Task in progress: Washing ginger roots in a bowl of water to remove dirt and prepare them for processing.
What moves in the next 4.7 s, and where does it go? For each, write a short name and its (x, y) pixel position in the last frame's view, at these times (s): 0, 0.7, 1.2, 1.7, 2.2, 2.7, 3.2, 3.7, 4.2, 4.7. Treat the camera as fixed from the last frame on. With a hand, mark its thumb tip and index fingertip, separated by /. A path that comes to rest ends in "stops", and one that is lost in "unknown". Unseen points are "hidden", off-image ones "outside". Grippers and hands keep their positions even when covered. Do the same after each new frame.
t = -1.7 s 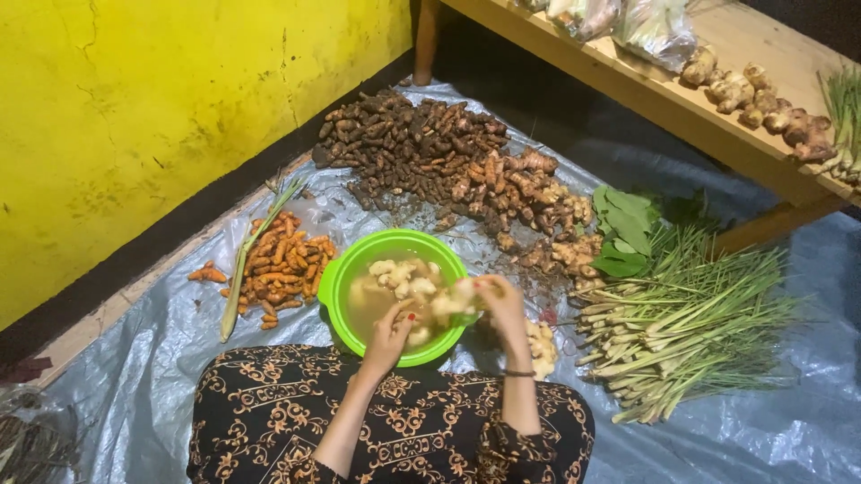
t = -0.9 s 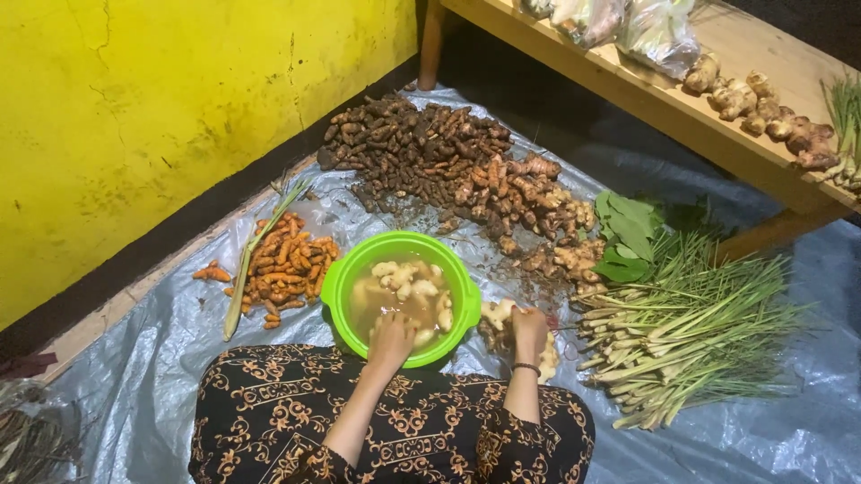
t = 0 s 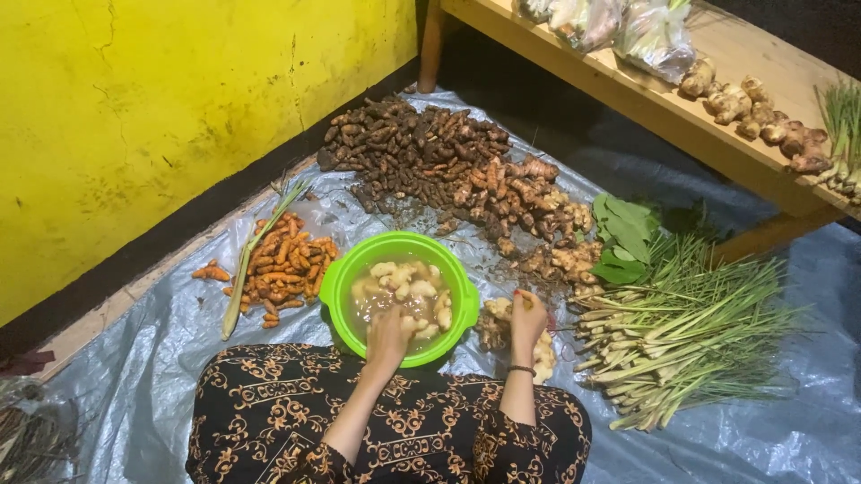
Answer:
branched pale ginger root: hidden hidden hidden (403, 323) (403, 323) (403, 323) (398, 315) (407, 308) (413, 304) (414, 304)
small brown scrubbing pad: (526, 301) (521, 301) (517, 300) (516, 300) (515, 299) (513, 302) (515, 300) (514, 298) (495, 293) (440, 293)
left hand: (414, 330)/(406, 316) (410, 326)/(407, 319) (408, 319)/(400, 318) (377, 344)/(379, 336) (385, 317)/(388, 316) (368, 300)/(372, 292) (400, 314)/(393, 307) (405, 308)/(409, 301) (413, 311)/(412, 300) (406, 312)/(415, 312)
right hand: (515, 294)/(518, 293) (505, 294)/(509, 294) (503, 294)/(505, 293) (503, 294)/(504, 293) (501, 293)/(503, 292) (499, 293)/(501, 293) (499, 295)/(501, 295) (500, 291)/(501, 291) (515, 277)/(491, 285) (428, 295)/(427, 279)

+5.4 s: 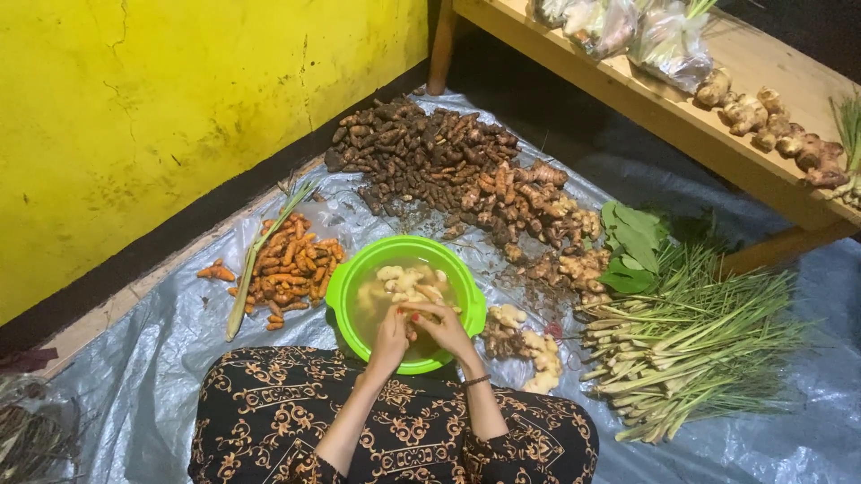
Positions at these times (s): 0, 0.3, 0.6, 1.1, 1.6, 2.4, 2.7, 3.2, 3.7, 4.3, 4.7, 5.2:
small brown scrubbing pad: (426, 316) (425, 313) (430, 310) (436, 305) (429, 312) (432, 309) (445, 301) (452, 302) (445, 307) (442, 301) (447, 302) (427, 308)
left hand: (400, 313)/(413, 310) (410, 318)/(417, 301) (411, 325)/(415, 301) (423, 330)/(418, 307) (413, 324)/(411, 304) (418, 328)/(420, 305) (426, 331)/(424, 309) (421, 323)/(423, 309) (422, 331)/(427, 318) (414, 313)/(415, 310) (407, 313)/(409, 300) (416, 326)/(421, 322)
right hand: (409, 320)/(400, 307) (407, 319)/(404, 310) (409, 313)/(409, 304) (419, 304)/(420, 299) (407, 319)/(410, 312) (417, 304)/(417, 301) (433, 297)/(434, 296) (433, 302)/(436, 296) (428, 306)/(428, 300) (434, 300)/(427, 295) (435, 295)/(431, 293) (414, 306)/(408, 297)

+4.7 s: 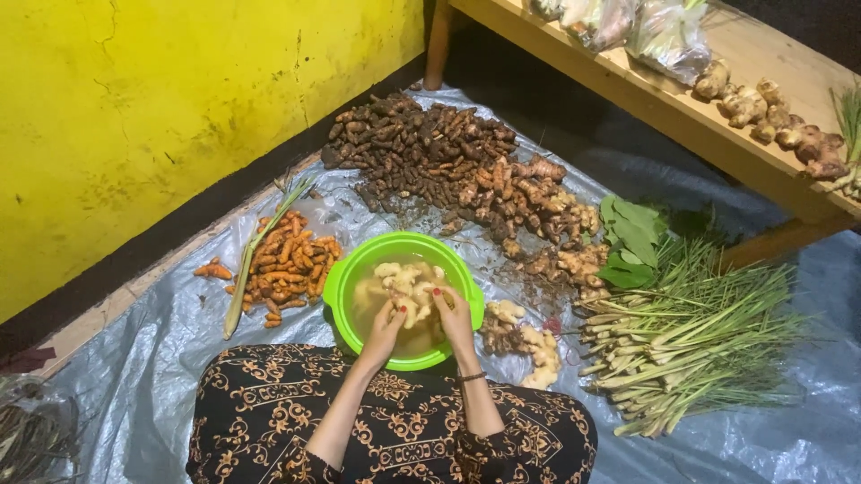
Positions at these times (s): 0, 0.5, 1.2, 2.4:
small brown scrubbing pad: (447, 298) (427, 305) (436, 301) (435, 300)
left hand: (407, 310)/(408, 297) (415, 323)/(421, 319) (420, 327)/(424, 322) (415, 309)/(423, 329)
right hand: (434, 292)/(430, 290) (413, 303)/(408, 294) (426, 296)/(420, 293) (426, 292)/(419, 291)

